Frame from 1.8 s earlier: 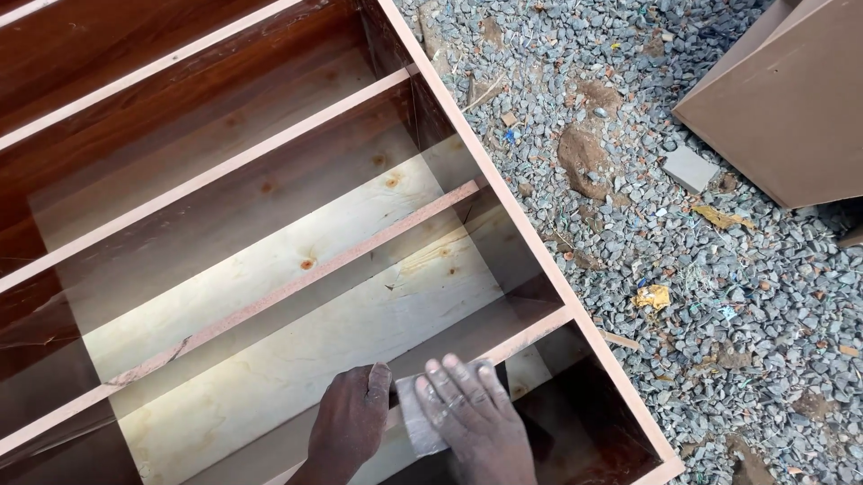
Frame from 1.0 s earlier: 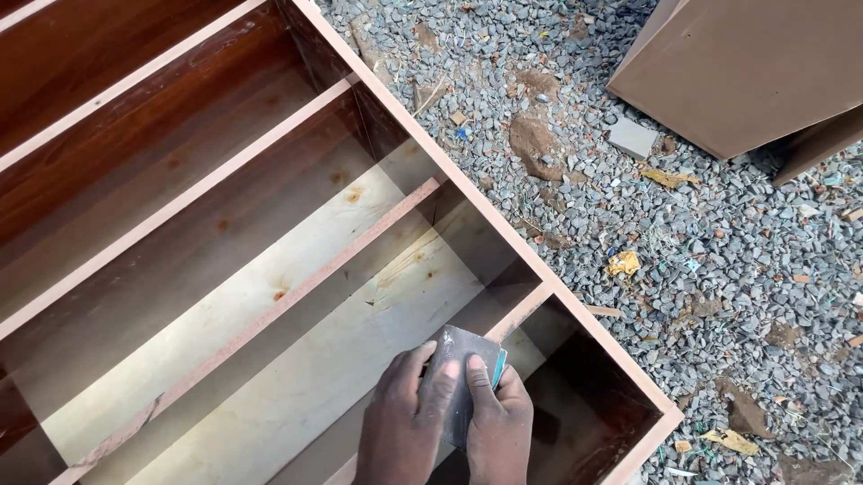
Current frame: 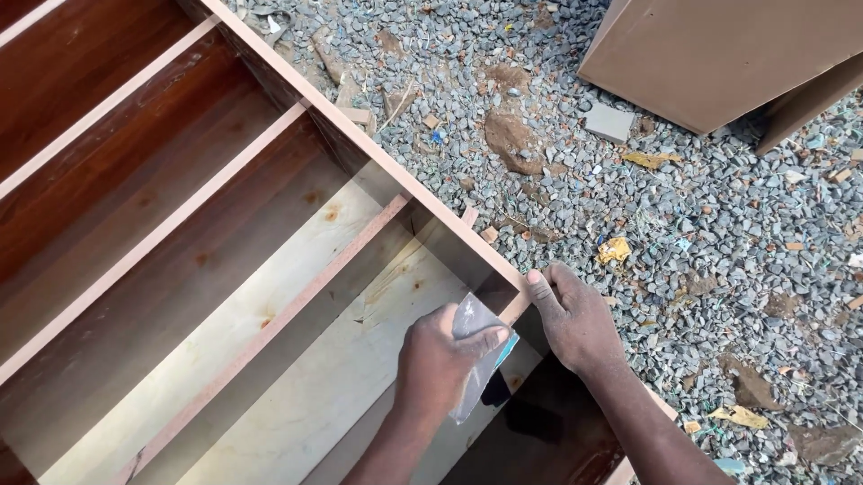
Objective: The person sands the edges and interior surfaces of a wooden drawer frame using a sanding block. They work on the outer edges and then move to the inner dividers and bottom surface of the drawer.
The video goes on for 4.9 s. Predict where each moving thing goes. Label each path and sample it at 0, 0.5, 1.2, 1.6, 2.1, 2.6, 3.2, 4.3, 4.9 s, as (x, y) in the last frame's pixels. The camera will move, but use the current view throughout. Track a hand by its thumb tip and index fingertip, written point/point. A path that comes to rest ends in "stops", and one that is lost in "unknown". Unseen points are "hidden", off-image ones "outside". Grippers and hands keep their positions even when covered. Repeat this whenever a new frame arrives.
folded gray sandpaper with teal backing: (480, 354) (473, 354) (484, 331) (487, 351) (484, 356) (483, 356) (461, 380) (487, 329) (484, 342)
left hand: (501, 331)/(467, 348) (494, 331)/(461, 357) (487, 312)/(449, 282) (517, 338)/(473, 334) (513, 330)/(487, 331) (505, 329)/(477, 346) (493, 347)/(445, 355) (516, 344)/(454, 288) (486, 358)/(469, 324)

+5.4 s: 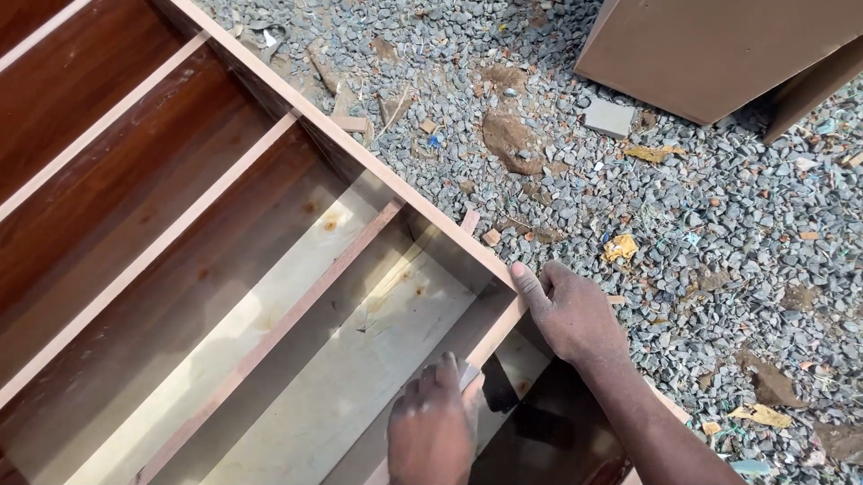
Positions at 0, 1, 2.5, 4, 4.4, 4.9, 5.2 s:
folded gray sandpaper with teal backing: (465, 376) (513, 311) (485, 372) (467, 347) (406, 440) outside outside
left hand: (485, 372)/(454, 350) (516, 325)/(491, 319) (463, 348)/(468, 370) (293, 465)/(345, 449) outside outside outside
right hand: (526, 260)/(560, 302) (552, 277)/(550, 304) (518, 378)/(528, 346) (462, 395)/(445, 338) outside/(378, 427) outside outside

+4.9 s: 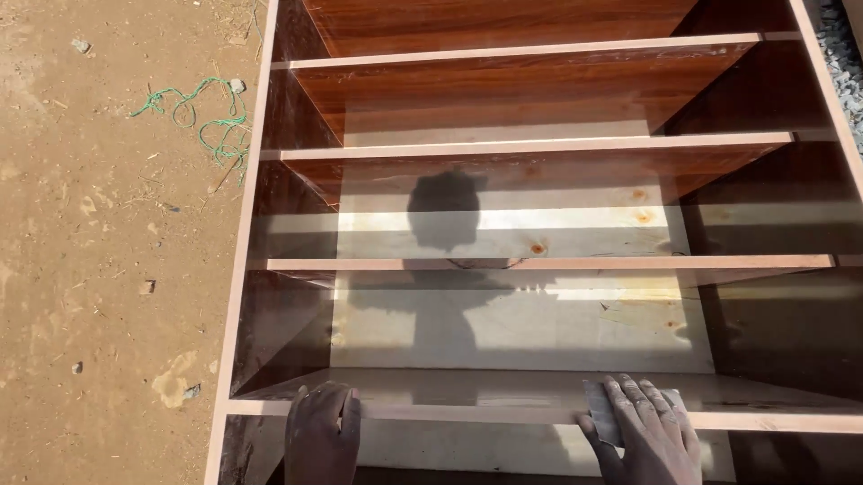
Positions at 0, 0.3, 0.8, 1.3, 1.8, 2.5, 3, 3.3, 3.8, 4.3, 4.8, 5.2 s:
folded gray sandpaper with teal backing: (610, 411) (369, 370) (359, 371) (440, 390) (440, 261) (373, 240) (370, 261) (391, 257) (365, 243) (356, 241) (345, 237) (333, 232)
left hand: (353, 397)/(353, 406) (300, 361)/(325, 355) (278, 328)/(310, 330) (406, 332)/(400, 350) (360, 256)/(330, 246) (313, 265)/(330, 246) (304, 269)/(334, 240) (311, 271)/(335, 248) (315, 266)/(336, 245) (318, 272)/(338, 248) stops
right hand: (557, 417)/(584, 375) (329, 416)/(334, 376) (298, 395)/(301, 348) (427, 391)/(431, 385) (428, 255)/(439, 249) (348, 242)/(368, 239) (354, 248)/(369, 252) (363, 256)/(372, 256) (337, 243)/(357, 238) (335, 237)/(351, 238) (327, 235)/(344, 231) (340, 230)/(329, 219)

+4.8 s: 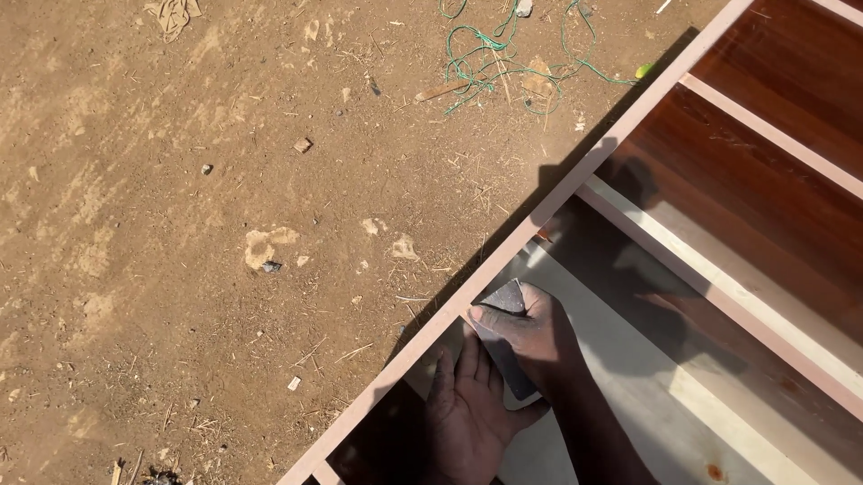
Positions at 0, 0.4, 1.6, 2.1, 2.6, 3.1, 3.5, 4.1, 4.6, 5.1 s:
folded gray sandpaper with teal backing: (504, 339) (510, 369) (563, 407) (499, 346) (600, 421) (503, 336) (503, 345) (539, 380) (584, 420) (619, 459)
left hand: (441, 353)/(480, 324) (437, 354)/(478, 321) (437, 356)/(478, 326) (438, 354)/(483, 326) (442, 359)/(482, 331) (448, 358)/(487, 334) (440, 363)/(484, 335) (450, 346)/(485, 324) (460, 350)/(495, 325) (454, 355)/(494, 329)
right hand: (484, 322)/(506, 328) (520, 370)/(516, 348) (563, 390)/(577, 389) (465, 332)/(502, 316) (558, 385)/(595, 403) (474, 324)/(494, 329) (487, 355)/(526, 353) (509, 365)/(535, 372) (539, 386)/(552, 397) (562, 405)/(583, 425)

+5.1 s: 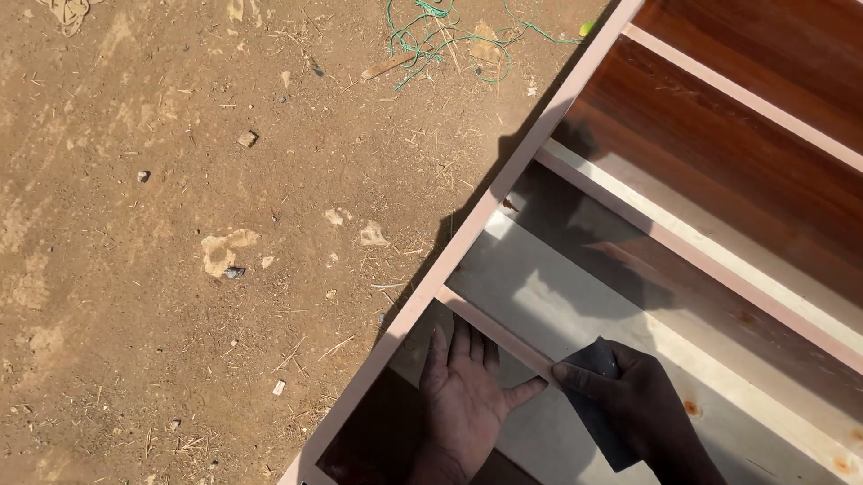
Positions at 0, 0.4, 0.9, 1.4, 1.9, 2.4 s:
folded gray sandpaper with teal backing: (600, 399) (592, 391) (622, 436) (584, 407) (606, 415) (577, 354)
left hand: (432, 326)/(468, 295) (424, 320)/(465, 291) (422, 332)/(470, 303) (424, 322)/(462, 299) (458, 319)/(471, 296) (471, 302)/(487, 293)
right hand: (542, 358)/(564, 373) (564, 340)/(574, 339) (579, 453)/(607, 393) (570, 411)/(589, 356) (582, 402)/(581, 353) (542, 353)/(580, 369)

